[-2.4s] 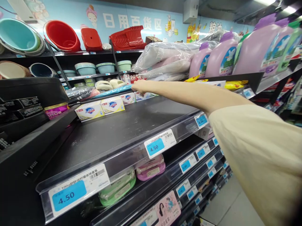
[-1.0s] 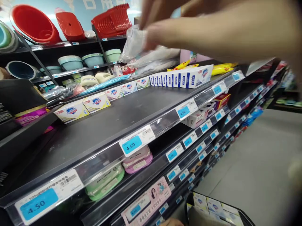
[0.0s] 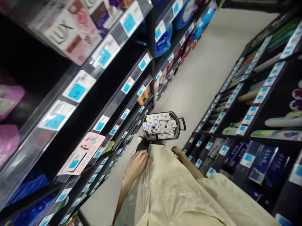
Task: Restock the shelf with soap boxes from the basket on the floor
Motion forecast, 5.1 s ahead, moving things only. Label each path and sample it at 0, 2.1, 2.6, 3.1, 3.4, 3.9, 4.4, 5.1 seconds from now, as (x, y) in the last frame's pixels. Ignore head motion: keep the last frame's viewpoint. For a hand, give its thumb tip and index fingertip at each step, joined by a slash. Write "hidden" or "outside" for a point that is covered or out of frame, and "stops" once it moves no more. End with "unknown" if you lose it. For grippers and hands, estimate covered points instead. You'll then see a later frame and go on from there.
white and blue soap box: hidden (154, 139) (128, 146) (127, 147) (131, 146) (132, 147) (119, 161) (118, 164)
left hand: (144, 157)/(148, 155) (134, 160)/(137, 157) (132, 154)/(126, 144) (130, 149)/(121, 143) (134, 154)/(124, 146) (133, 153)/(124, 145) (118, 167)/(121, 148) (112, 171)/(121, 148)
right hand: (167, 145)/(169, 147) (152, 139)/(154, 138) unknown

